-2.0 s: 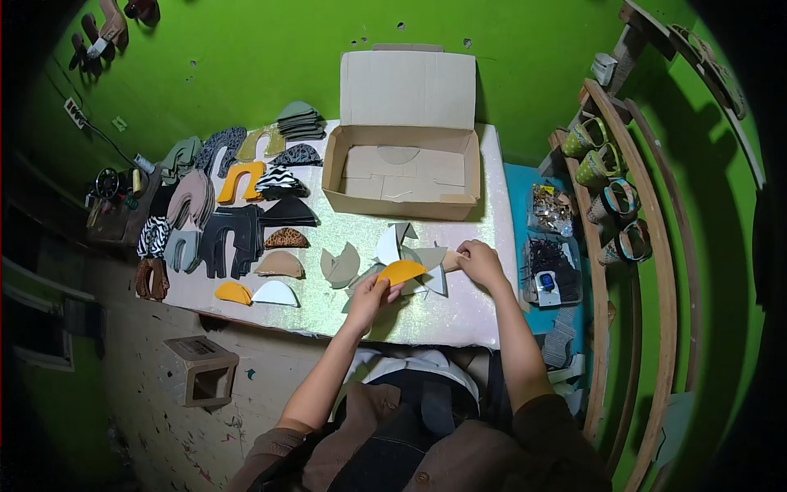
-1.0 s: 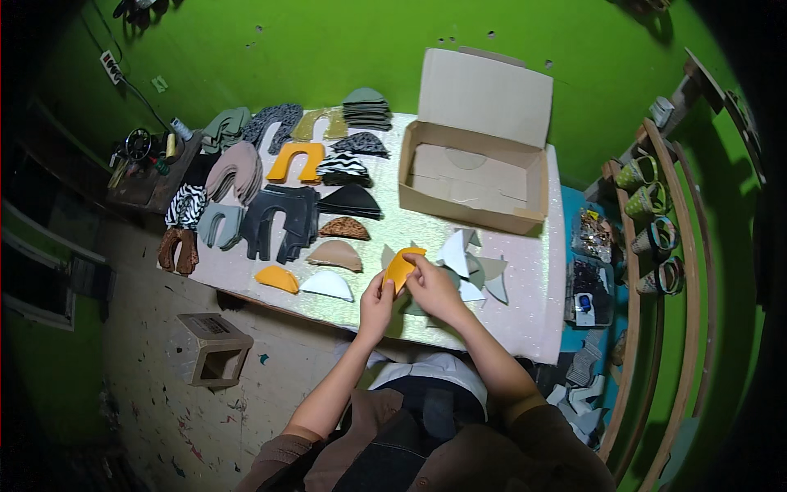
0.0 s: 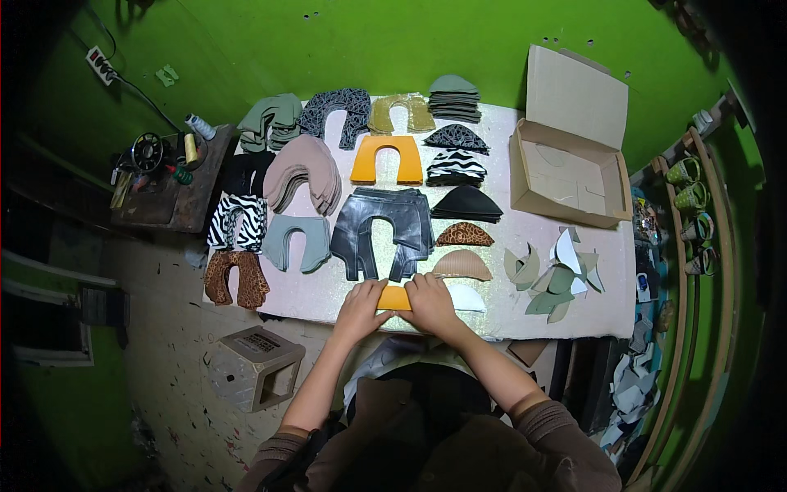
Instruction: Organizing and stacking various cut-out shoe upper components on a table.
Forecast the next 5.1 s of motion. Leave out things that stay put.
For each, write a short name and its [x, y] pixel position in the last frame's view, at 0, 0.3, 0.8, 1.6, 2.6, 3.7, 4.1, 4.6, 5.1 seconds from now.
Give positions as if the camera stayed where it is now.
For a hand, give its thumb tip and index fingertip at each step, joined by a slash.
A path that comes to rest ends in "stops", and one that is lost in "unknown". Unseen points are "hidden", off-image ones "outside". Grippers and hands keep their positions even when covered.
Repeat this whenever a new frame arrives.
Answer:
green half-moon pieces: [559, 280] [559, 280] [559, 280] [559, 280] [540, 265] [564, 249] [566, 269] [563, 267] [533, 212]
left hand: [390, 310]/[387, 280] [387, 314]/[384, 285] [386, 313]/[384, 286] [466, 288]/[471, 262] [521, 268]/[518, 268] [524, 252]/[526, 248] [535, 259]/[538, 257] [543, 261]/[541, 260] [510, 213]/[507, 206]
right hand: [401, 310]/[408, 289] [400, 317]/[407, 292] [403, 316]/[403, 291] [509, 263]/[513, 248] [552, 267]/[549, 264] [578, 237]/[572, 227] [561, 260]/[554, 252] [552, 261]/[546, 248] [536, 220]/[528, 214]

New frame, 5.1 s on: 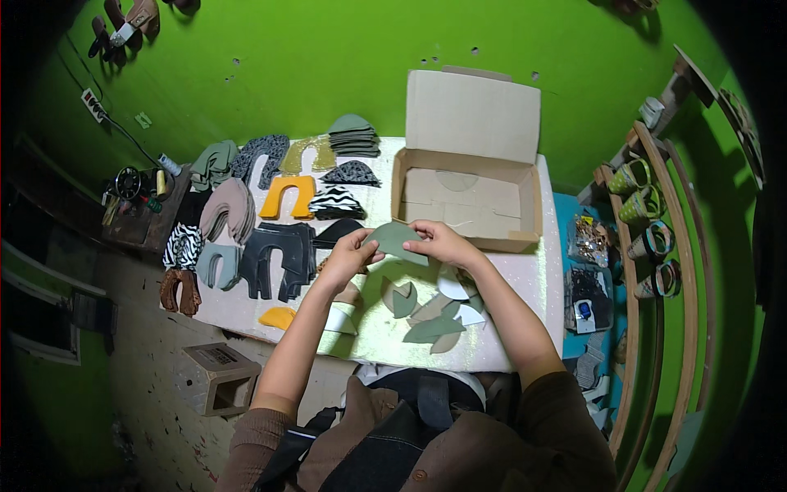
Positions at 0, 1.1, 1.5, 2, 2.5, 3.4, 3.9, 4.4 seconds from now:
green half-moon pieces: [396, 240] [355, 131] [354, 128] [351, 121] stops
white half-moon piece: [453, 276] [453, 276] [453, 276] [453, 276] [453, 276] [441, 292] [411, 284] [443, 289]
white half-moon piece: [470, 315] [470, 315] [470, 315] [470, 315] [470, 315] [470, 315] [472, 303] [445, 299]
left hand: [376, 241]/[381, 235] [345, 139]/[343, 130] [341, 136]/[340, 126] [371, 205]/[372, 188] [436, 295]/[435, 282] [425, 294]/[420, 290] [397, 291]/[400, 290] [414, 281]/[433, 289]
right hand: [402, 248]/[400, 242] [369, 137]/[367, 132] [371, 135]/[365, 127] [398, 197]/[393, 186] [452, 289]/[454, 274] [475, 300]/[473, 292] [479, 299]/[480, 295] [457, 287]/[457, 281]

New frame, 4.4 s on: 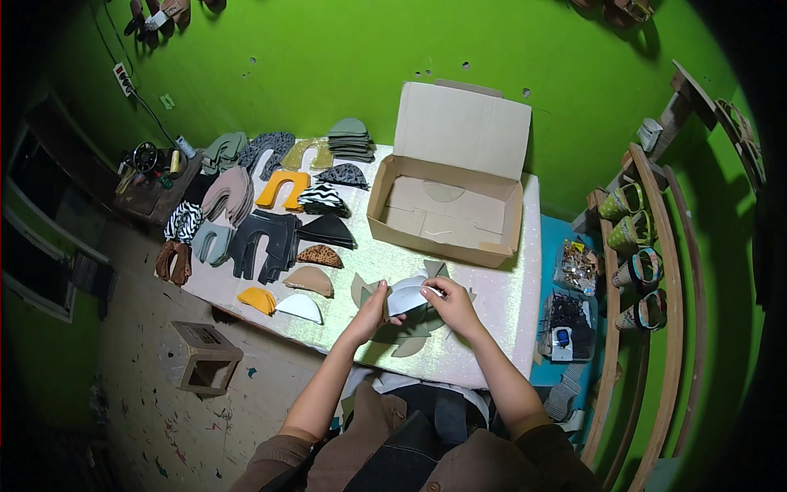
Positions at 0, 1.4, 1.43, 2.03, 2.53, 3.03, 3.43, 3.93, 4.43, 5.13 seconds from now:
white half-moon piece: [406, 290] [309, 309] [309, 309] [309, 310] [300, 311] stops
green half-moon pieces: [406, 332] [406, 332] [406, 332] [406, 332] [406, 332] [407, 325] [385, 322] [377, 320] [381, 316] [343, 242]
left hand: [382, 280]/[402, 293] [304, 324]/[306, 299] [304, 323]/[306, 299] [303, 326]/[305, 300] [363, 323]/[369, 312] [395, 335]/[395, 317] [370, 327]/[374, 326] [357, 320]/[360, 335] [352, 299]/[366, 322] [333, 242]/[339, 247]
right hand: [422, 290]/[423, 286] [315, 330]/[328, 304] [316, 329]/[327, 305] [315, 330]/[326, 309] [406, 331]/[410, 314] [418, 327]/[420, 323] [402, 329]/[402, 324] [400, 327]/[398, 317] [394, 310]/[388, 306] [354, 239]/[354, 233]

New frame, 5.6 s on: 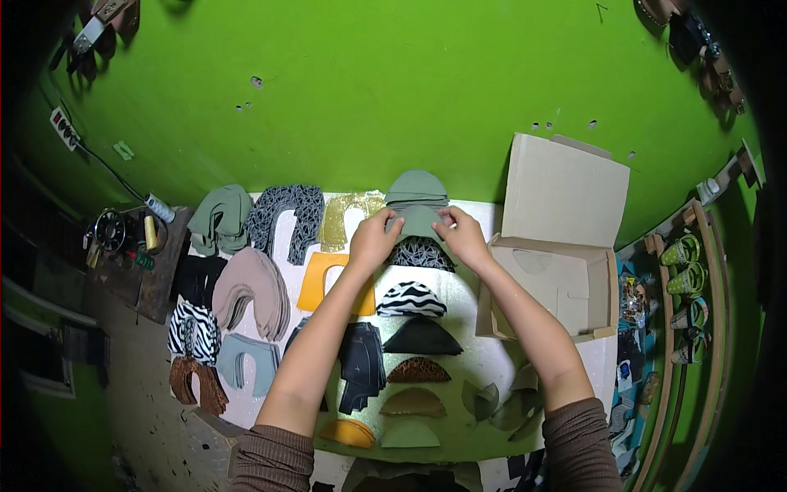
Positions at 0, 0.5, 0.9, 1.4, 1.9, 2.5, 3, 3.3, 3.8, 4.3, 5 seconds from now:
green half-moon pieces: [419, 221] [416, 184] [412, 188] [411, 186] [420, 186] stops
green half-moon piece: hidden hidden hidden hidden hidden [520, 386] [516, 380] [526, 374] [518, 378] [481, 382] [474, 385]
left hand: [403, 219]/[394, 218] [397, 178]/[389, 172] [412, 206]/[404, 181] [411, 204]/[400, 177] [412, 295]/[406, 271] [500, 393]/[496, 381] [513, 391]/[512, 373] [499, 379]/[491, 368] [507, 380]/[505, 374] [465, 387]/[470, 379] [458, 391]/[461, 382]
right hand: [433, 225]/[439, 215] [438, 182]/[446, 174] [421, 203]/[420, 182] [420, 206]/[420, 180] [459, 282]/[456, 261] [528, 382]/[530, 370] [516, 387]/[522, 371] [527, 383]/[527, 372] [533, 379]/[530, 367] [505, 348]/[509, 340] [501, 353]/[502, 347]

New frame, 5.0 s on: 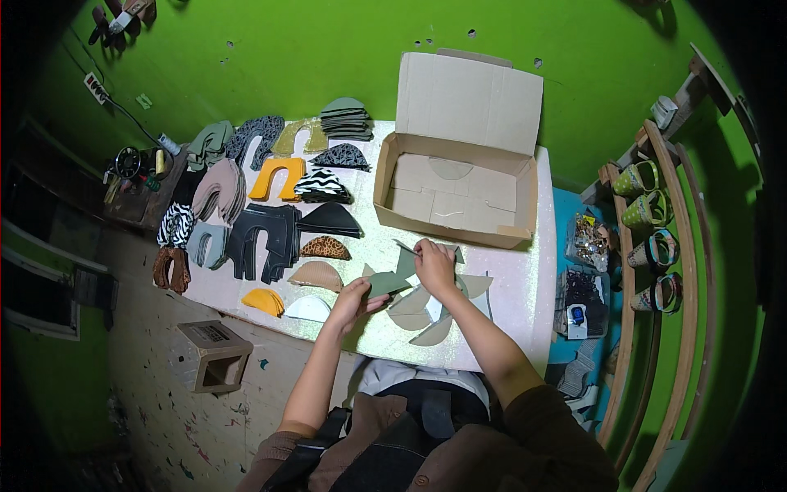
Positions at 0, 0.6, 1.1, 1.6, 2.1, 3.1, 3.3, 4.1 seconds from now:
green half-moon piece: [387, 284] [405, 295] [390, 285] [344, 161] [343, 112] [342, 108] [343, 110] [348, 118]
green half-moon piece: [406, 261] [413, 286] hidden hidden hidden hidden hidden hidden
left hand: [367, 283]/[375, 279] [383, 285]/[392, 286] [382, 281]/[387, 278] [337, 179]/[331, 152] [336, 123]/[336, 111] [343, 133]/[338, 106] [345, 134]/[340, 108] [348, 139]/[345, 117]
right hand: [417, 257]/[419, 251] [412, 276]/[408, 269] [390, 278]/[389, 267] [355, 175]/[360, 157] [352, 125]/[356, 108] [360, 120]/[358, 110] [356, 127]/[357, 107] [355, 138]/[362, 110]

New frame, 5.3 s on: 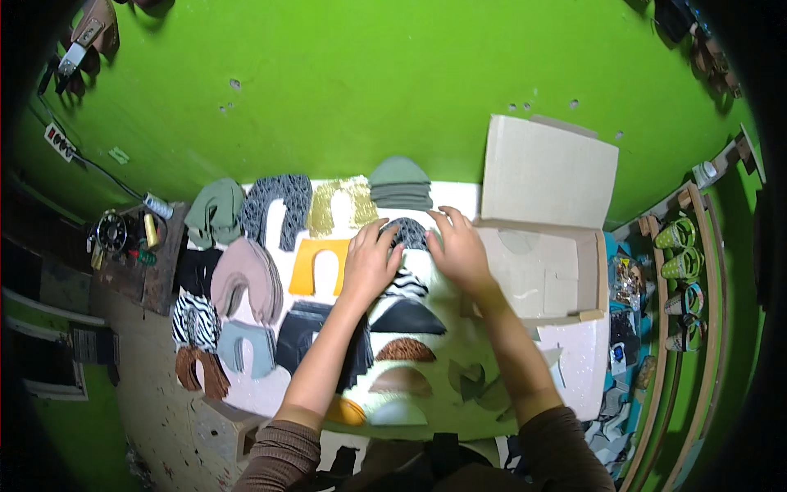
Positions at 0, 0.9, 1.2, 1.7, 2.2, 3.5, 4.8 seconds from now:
green half-moon piece with tan backing: hidden [517, 359] [499, 351] [488, 354] [473, 378] [442, 392] [475, 384]
green half-moon piece: hidden hidden [515, 358] [515, 360] [486, 394] [442, 396] [476, 387]
left hand: [399, 248]/[395, 230] [499, 372]/[504, 357] [485, 358]/[481, 350] [481, 368]/[474, 353] [473, 383]/[469, 373] [422, 385]/[431, 383] [462, 379]/[465, 368]
right hand: [429, 238]/[431, 217] [517, 373]/[530, 357] [516, 368]/[524, 354] [518, 361]/[520, 352] [482, 387]/[483, 380] [461, 394]/[462, 387] [486, 375]/[481, 369]

